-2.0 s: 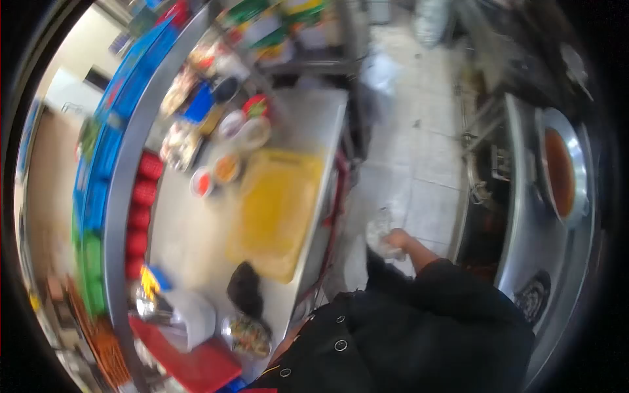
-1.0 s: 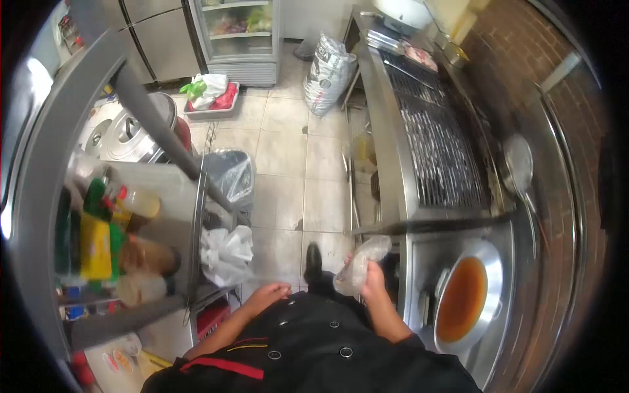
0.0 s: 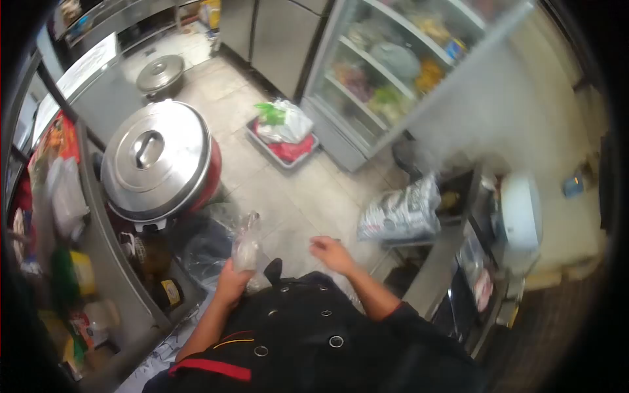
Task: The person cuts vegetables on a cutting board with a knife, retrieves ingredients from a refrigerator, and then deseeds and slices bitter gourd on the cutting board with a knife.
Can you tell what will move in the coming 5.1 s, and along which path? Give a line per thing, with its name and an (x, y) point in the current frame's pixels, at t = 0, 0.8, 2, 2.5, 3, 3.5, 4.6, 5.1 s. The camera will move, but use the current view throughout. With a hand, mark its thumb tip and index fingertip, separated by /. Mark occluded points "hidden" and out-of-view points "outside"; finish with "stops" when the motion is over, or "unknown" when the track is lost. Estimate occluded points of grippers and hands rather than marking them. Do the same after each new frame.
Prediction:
clear plastic bag of produce: (246, 246) (253, 107) (288, 30) (390, 7) (462, 39) (467, 48) stops
glass refrigerator door: (403, 64) (397, 7) (415, 16) (472, 116) (494, 184) (492, 204) (490, 190) (478, 172)
left hand: (252, 269)/(247, 255) (260, 109)/(258, 109) (280, 20)/(289, 23) (372, 0)/outside (464, 33)/(469, 29) (468, 34)/(468, 31) (423, 5)/(427, 7) outside
right hand: (308, 249)/(310, 239) outside (305, 36)/(303, 39) (320, 131)/(315, 132) (354, 223)/(353, 217) (337, 253)/(344, 261) (359, 241)/(358, 239) (335, 169)/(333, 167)

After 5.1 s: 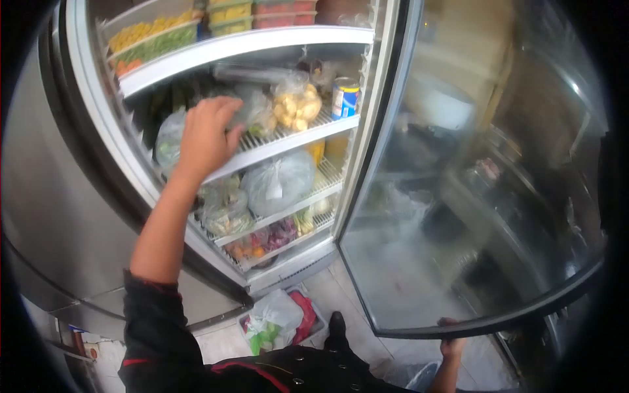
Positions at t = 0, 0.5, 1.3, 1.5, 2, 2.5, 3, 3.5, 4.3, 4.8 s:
glass refrigerator door: (477, 177) (465, 187) (270, 169) (270, 169) hidden hidden hidden hidden hidden hidden
left hand: (236, 126)/(238, 101) (287, 379)/(293, 370) (218, 242)/(209, 245) (314, 266)/(303, 266) (426, 275)/(423, 277) (500, 291)/(499, 291) (542, 336)/(539, 337) unknown
right hand: (460, 319)/(451, 319) (329, 363)/(323, 360) (394, 360)/(394, 361) (417, 346)/(415, 348) (475, 330)/(476, 329) (457, 366)/(450, 368) (530, 367)/(523, 370) outside unknown

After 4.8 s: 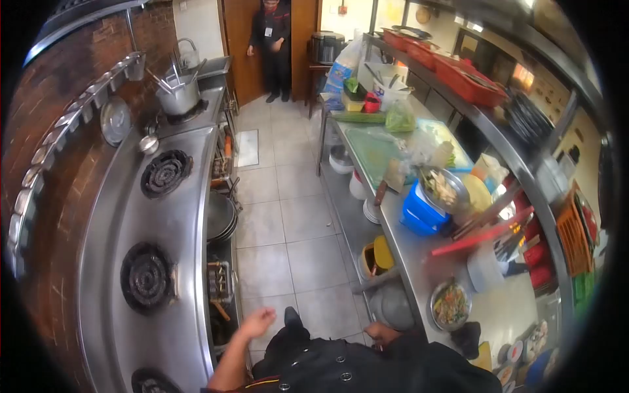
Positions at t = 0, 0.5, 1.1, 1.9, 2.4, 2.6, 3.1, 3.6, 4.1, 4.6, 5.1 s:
small white vegetable slice: (328, 225) (328, 225) (328, 225) (310, 193) (294, 167) (303, 135) (303, 115) (325, 92) (298, 106) (321, 99) hidden
left hand: (274, 313)/(273, 310) (216, 185)/(205, 177) (202, 194)/(194, 178) (211, 190)/(200, 178) (214, 187)/(202, 174) (216, 178)/(205, 166) (300, 123)/(300, 121) (325, 91)/(328, 94) (299, 106)/(299, 108) (322, 101)/(323, 104) (285, 137)/(285, 138)
right hand: (366, 329)/(367, 329) (342, 258)/(344, 263) (324, 228)/(326, 229) (307, 260)/(307, 260) (292, 168)/(292, 168) (303, 135)/(303, 136) (303, 113)/(306, 115) (352, 110)/(351, 114) (347, 100)/(346, 104) (343, 101)/(342, 107) (344, 102)/(343, 109)

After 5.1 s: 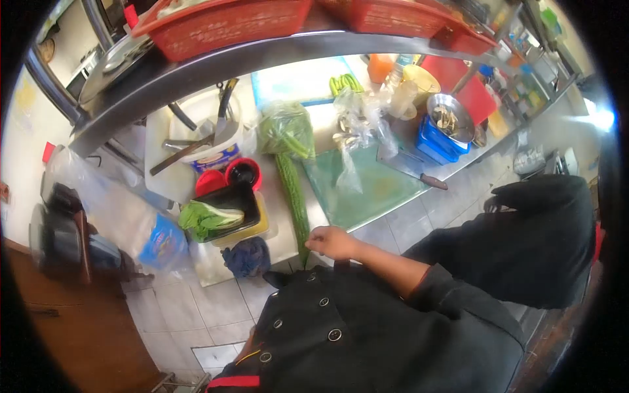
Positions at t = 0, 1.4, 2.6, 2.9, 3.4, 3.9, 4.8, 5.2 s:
left hand: (268, 324)/(267, 323) (283, 325)/(281, 323) (201, 365)/(205, 365) (160, 348)/(164, 348) (137, 337)/(139, 339) (116, 309)/(117, 308) (100, 259)/(102, 260) (107, 270)/(109, 271)
right hand: (308, 242)/(313, 243) (379, 257)/(376, 253) (197, 310)/(201, 306) (144, 271)/(149, 270) (172, 276)/(175, 275) (128, 271)/(134, 271) (132, 208)/(135, 210) (143, 231)/(146, 230)

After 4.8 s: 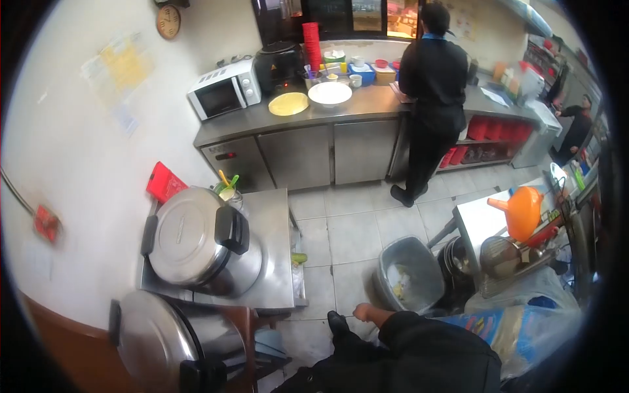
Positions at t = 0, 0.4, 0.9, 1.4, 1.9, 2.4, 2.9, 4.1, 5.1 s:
left hand: (279, 371)/(279, 371) (284, 381)/(283, 380) (304, 392)/(305, 391) outside outside outside (543, 364)/(545, 358) (566, 259)/(564, 259) (555, 326)/(554, 324)
right hand: (361, 317)/(361, 318) (374, 343)/(372, 340) outside/(388, 392) outside outside outside outside (567, 309)/(564, 310) (577, 285)/(576, 279)

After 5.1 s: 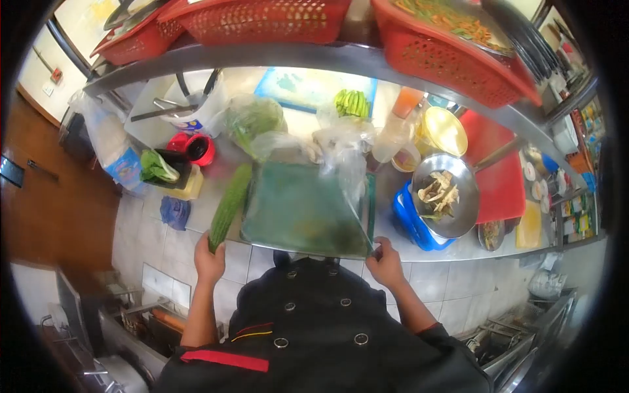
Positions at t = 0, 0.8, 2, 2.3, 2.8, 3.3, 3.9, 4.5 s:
cleaver with brown handle: (360, 222) (289, 210) (334, 213) (335, 217) (321, 206) (314, 199) (310, 190) (309, 199)
long green bitter gourd: (230, 204) (290, 206) (304, 195) (299, 195) (299, 208) (299, 208) (300, 207) (297, 202)
left hand: (223, 242)/(212, 227) (258, 232)/(255, 212) (284, 202)/(282, 183) (301, 211)/(294, 194) (297, 211)/(296, 195) stops
right hand: (368, 254)/(374, 240) (310, 241)/(315, 231) (340, 244)/(348, 242) (342, 246)/(348, 242) (332, 217)/(336, 221) (329, 208)/(332, 210) (317, 203)/(322, 207) (309, 219)/(319, 219)

